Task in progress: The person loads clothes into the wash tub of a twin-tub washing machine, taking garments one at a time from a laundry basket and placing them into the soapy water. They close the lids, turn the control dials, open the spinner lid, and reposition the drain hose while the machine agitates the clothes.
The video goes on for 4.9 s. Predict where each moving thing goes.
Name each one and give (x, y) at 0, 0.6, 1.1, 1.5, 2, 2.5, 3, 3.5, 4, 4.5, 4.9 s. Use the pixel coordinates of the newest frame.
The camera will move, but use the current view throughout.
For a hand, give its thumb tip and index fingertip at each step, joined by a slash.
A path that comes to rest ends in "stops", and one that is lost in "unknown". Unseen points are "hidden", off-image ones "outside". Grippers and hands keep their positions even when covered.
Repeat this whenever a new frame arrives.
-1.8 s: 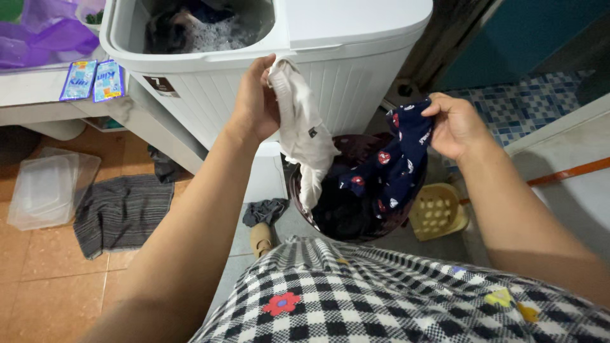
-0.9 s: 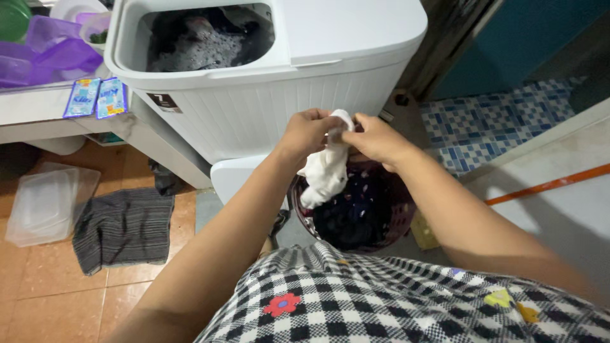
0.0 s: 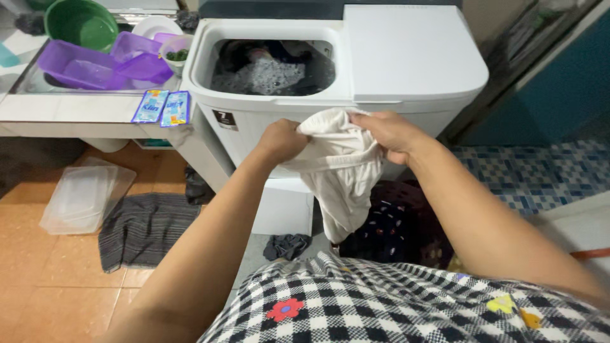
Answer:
white pants: (338, 167) (297, 158) (281, 162) (282, 146) (291, 160) (307, 158) (316, 166) (278, 135) (261, 135) (240, 106) (252, 121)
left hand: (312, 139)/(306, 132) (278, 128)/(275, 134) (278, 138)/(269, 144) (263, 113)/(280, 123) (274, 121)/(274, 128) (285, 122)/(275, 129) (309, 145)/(302, 147) (258, 90)/(282, 94) (248, 86)/(268, 93) (146, 86)/(160, 93) (154, 94)/(168, 101)
right hand: (353, 122)/(347, 128) (317, 138)/(316, 133) (302, 121)/(294, 122) (299, 129)/(303, 124) (306, 137)/(311, 129) (317, 130)/(314, 121) (328, 127)/(320, 125) (303, 114)/(301, 99) (291, 90)/(289, 96) (399, 52)/(391, 58) (408, 52)/(391, 50)

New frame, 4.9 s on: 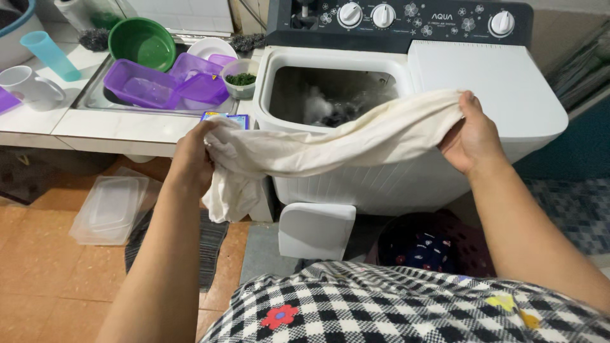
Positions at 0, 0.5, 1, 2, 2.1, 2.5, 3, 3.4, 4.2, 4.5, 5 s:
white pants: (305, 151) (322, 175) (338, 186) (317, 178) (317, 191) (350, 161) (365, 160) (361, 163) (323, 184) (342, 179) (343, 184)
left hand: (212, 121)/(221, 126) (292, 137)/(282, 118) (328, 132)/(331, 160) (317, 115)/(331, 105) (327, 137)/(339, 108) (275, 173)/(274, 174) (307, 126)/(315, 136) (334, 152)/(339, 158) (338, 146)/(330, 143) (316, 149)/(318, 149) (335, 174)/(332, 173)
right hand: (470, 92)/(448, 88) (411, 107)/(396, 109) (348, 148)/(347, 142) (341, 155)/(346, 124) (336, 147)/(332, 135) (371, 95)/(354, 92) (394, 103)/(374, 104) (402, 99)/(378, 101) (366, 138)/(350, 133) (362, 134)/(347, 140) (370, 145)/(355, 145)

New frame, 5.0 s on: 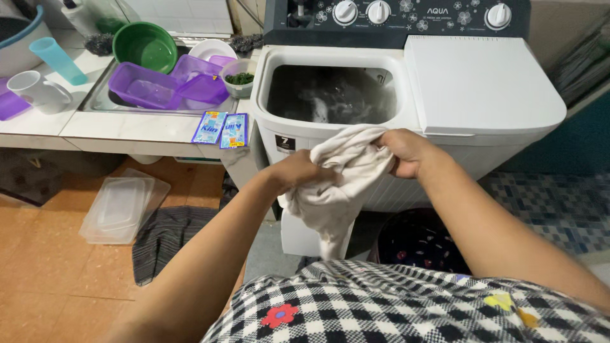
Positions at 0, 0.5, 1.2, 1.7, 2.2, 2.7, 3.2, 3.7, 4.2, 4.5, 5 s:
white pants: (338, 176) (335, 173) (338, 173) (340, 173) (332, 178) (333, 178) (307, 150) (312, 151) (298, 143) (321, 153) (342, 109)
left hand: (330, 166)/(327, 166) (328, 158)/(329, 162) (329, 155)/(328, 157) (325, 141)/(331, 144) (313, 142)/(317, 149) (324, 162)/(330, 163) (290, 114)/(314, 115) (311, 126)/(324, 136) (220, 101)/(232, 106) (316, 98)/(336, 106) (278, 78)/(288, 87)
right hand: (364, 137)/(350, 138) (355, 143)/(342, 141) (362, 143)/(351, 141) (356, 151)/(361, 143) (343, 165)/(342, 152) (344, 149)/(339, 145) (362, 118)/(352, 109) (371, 99)/(347, 104) (461, 129)/(477, 118) (351, 194)/(359, 153) (386, 90)/(367, 95)

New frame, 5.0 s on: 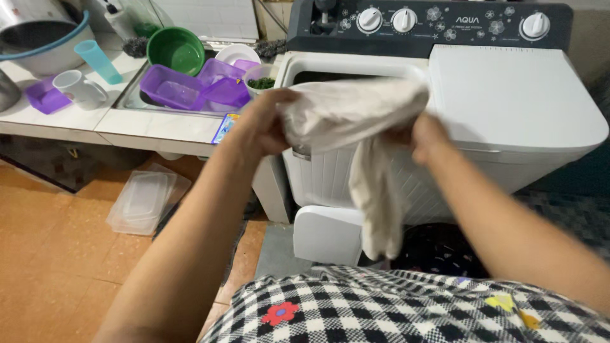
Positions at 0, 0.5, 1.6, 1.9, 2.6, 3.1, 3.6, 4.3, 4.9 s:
white pants: (362, 124) (358, 84) (351, 115) (351, 115) (351, 115) (351, 115) (351, 115) hidden hidden
white wash tub lid: (329, 235) (329, 235) (329, 235) (329, 235) (365, 203) (353, 211) (353, 219) (394, 212) (372, 124)
left hand: (299, 92)/(309, 100) (272, 86)/(276, 89) (297, 169)/(299, 170) (318, 191)/(311, 188) (341, 217)/(345, 192) (337, 231)/(335, 216) (334, 214)/(317, 215) (247, 158)/(263, 160) (254, 106)/(251, 119)
right hand: (410, 106)/(389, 109) (413, 77)/(412, 57) (385, 174)/(375, 174) (405, 197)/(400, 192) (445, 212)/(437, 208) (432, 209)/(426, 207) (406, 216)/(400, 214) (447, 193)/(413, 206) (445, 115)/(452, 132)

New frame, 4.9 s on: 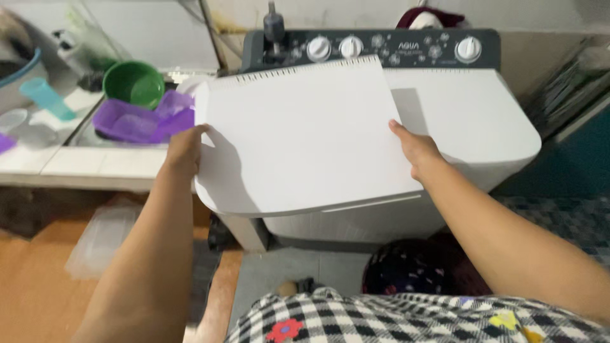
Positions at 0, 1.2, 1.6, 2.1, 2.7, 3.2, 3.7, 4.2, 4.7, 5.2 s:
white wash tub lid: (303, 138) (294, 119) (299, 118) (309, 125) stops
white control dial: (319, 49) (319, 49) (319, 49) (319, 49) (319, 49) (313, 59) (315, 60) (314, 59) (315, 60) (310, 53)
left hand: (204, 125)/(203, 139) (249, 100)/(221, 96) (259, 102)/(235, 80) (297, 105)/(287, 86) (302, 81)/(293, 78) (313, 59)/(302, 59) (317, 60)/(306, 62) (306, 71)/(309, 76) (311, 68)/(309, 74) (254, 81)/(233, 73)
right hand: (390, 122)/(402, 138) (360, 116)/(371, 105) (364, 118)/(374, 107) (367, 109)/(376, 97) (360, 100)/(360, 79) (359, 87)/(368, 88) (356, 83)/(369, 85) (356, 84)/(369, 88) (358, 87)/(371, 90) (360, 92)/(364, 78)

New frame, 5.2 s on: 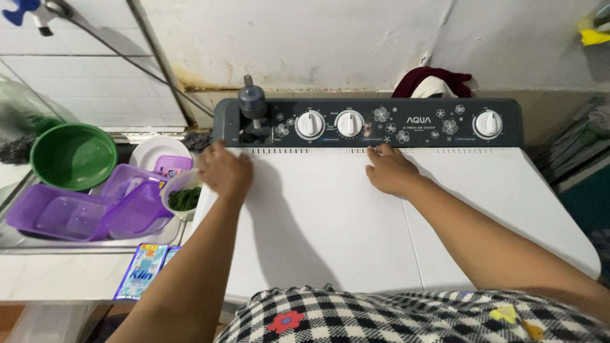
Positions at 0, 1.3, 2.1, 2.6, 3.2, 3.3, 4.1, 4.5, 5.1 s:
white wash tub lid: (313, 221) (299, 209) (285, 212) (256, 300) outside outside outside outside (328, 338)
left hand: (245, 155)/(220, 146) (210, 177)/(211, 189) (210, 175)/(204, 190) (132, 270)/(135, 273) outside outside outside outside/(276, 339) outside/(272, 331)
right hand: (370, 168)/(371, 149) (379, 230)/(380, 205) (382, 244)/(385, 217) (404, 294)/(403, 262) outside/(371, 333) outside/(359, 341) outside outside (350, 337)/(341, 310)

